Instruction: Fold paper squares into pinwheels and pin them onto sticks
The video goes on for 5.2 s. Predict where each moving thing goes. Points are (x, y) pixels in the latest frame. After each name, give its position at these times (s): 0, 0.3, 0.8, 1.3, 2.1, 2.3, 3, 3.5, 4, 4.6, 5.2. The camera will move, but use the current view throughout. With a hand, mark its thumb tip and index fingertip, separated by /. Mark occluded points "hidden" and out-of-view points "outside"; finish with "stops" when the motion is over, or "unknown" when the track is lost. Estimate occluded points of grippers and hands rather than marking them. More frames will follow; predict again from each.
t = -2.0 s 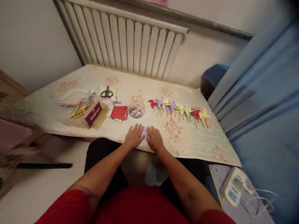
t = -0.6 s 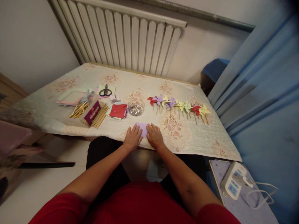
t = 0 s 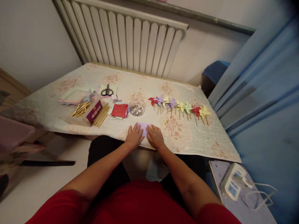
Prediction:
left hand: (143, 136)/(144, 130) (145, 134)/(146, 128) (145, 135)/(146, 128) (145, 135)/(147, 128) (145, 135)/(146, 127) (145, 135)/(147, 127) (144, 134)/(143, 126) (144, 135)/(143, 125) (144, 135)/(143, 126) (144, 135)/(143, 126) (139, 128)/(137, 124)
right hand: (148, 133)/(145, 128) (148, 133)/(145, 128) (148, 134)/(144, 130) (147, 140)/(145, 133) (143, 133)/(141, 126) (143, 133)/(143, 126) (143, 132)/(144, 126) (144, 132)/(146, 125) (143, 134)/(145, 127) (144, 135)/(145, 127) (149, 130)/(151, 125)

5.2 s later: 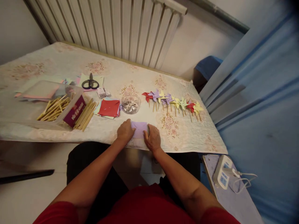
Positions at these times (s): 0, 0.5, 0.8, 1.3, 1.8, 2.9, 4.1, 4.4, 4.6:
purple paper square: (139, 130) (141, 125) (142, 120) (141, 120) (144, 123) (149, 122) stops
left hand: (134, 128)/(131, 123) (138, 121)/(138, 121) (141, 118)/(140, 117) (141, 117)/(141, 116) (143, 119)/(141, 118) (145, 125)/(146, 125) stops
right hand: (145, 131)/(147, 124) (149, 129)/(152, 123) (150, 129)/(152, 124) (147, 122)/(146, 122) (144, 123)/(147, 119) (149, 123)/(151, 120) (148, 124)/(149, 120) stops

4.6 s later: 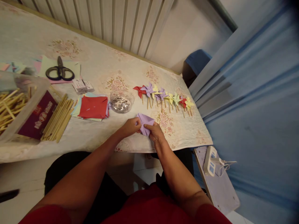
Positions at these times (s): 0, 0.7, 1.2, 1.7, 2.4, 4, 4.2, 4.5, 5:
purple paper square: (145, 124) (145, 124) (144, 121) (142, 120) stops
left hand: (141, 126)/(139, 126) (142, 125)/(140, 125) (144, 121)/(144, 116) (145, 122)/(143, 123) (139, 119)/(138, 120) (140, 121)/(137, 123) stops
right hand: (144, 125)/(145, 121) (142, 126)/(144, 120) (144, 121)/(148, 118) (141, 121)/(145, 117) (144, 122)/(146, 120) (141, 122)/(140, 126) stops

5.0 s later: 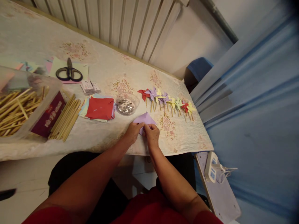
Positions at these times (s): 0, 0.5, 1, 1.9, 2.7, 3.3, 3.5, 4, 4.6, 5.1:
right hand: (145, 124)/(145, 129) (164, 121)/(163, 123) (147, 128)/(147, 126) (150, 123)/(150, 120) (145, 121)/(146, 118) (145, 121)/(146, 120) (152, 122)/(150, 124) (148, 130)/(145, 128) (147, 124)/(147, 128) (147, 124)/(147, 129)

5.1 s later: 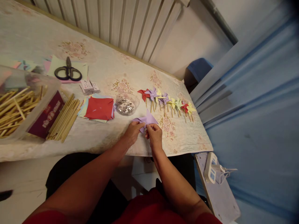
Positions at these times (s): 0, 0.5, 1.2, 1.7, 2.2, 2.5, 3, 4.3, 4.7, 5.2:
purple paper square: (146, 122) (146, 122) (149, 126) (149, 130) (152, 123) (150, 121) (146, 122) stops
left hand: (147, 124)/(145, 125) (146, 124)/(145, 124) (149, 128)/(148, 127) (149, 132)/(149, 130) (147, 121)/(147, 122) (148, 122)/(146, 122) stops
right hand: (147, 125)/(147, 129) (146, 125)/(146, 128) (156, 123)/(156, 125) (150, 130)/(150, 129) (151, 122)/(153, 122) (150, 121)/(152, 121) (146, 122)/(149, 124) (149, 132)/(146, 128) (147, 126)/(146, 129) (147, 124)/(147, 128)

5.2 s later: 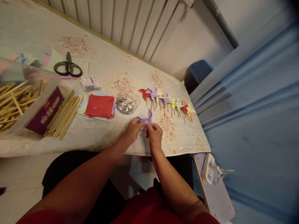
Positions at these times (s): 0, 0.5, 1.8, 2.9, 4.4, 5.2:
small metal thumbtack: hidden hidden hidden hidden (121, 102) (153, 121)

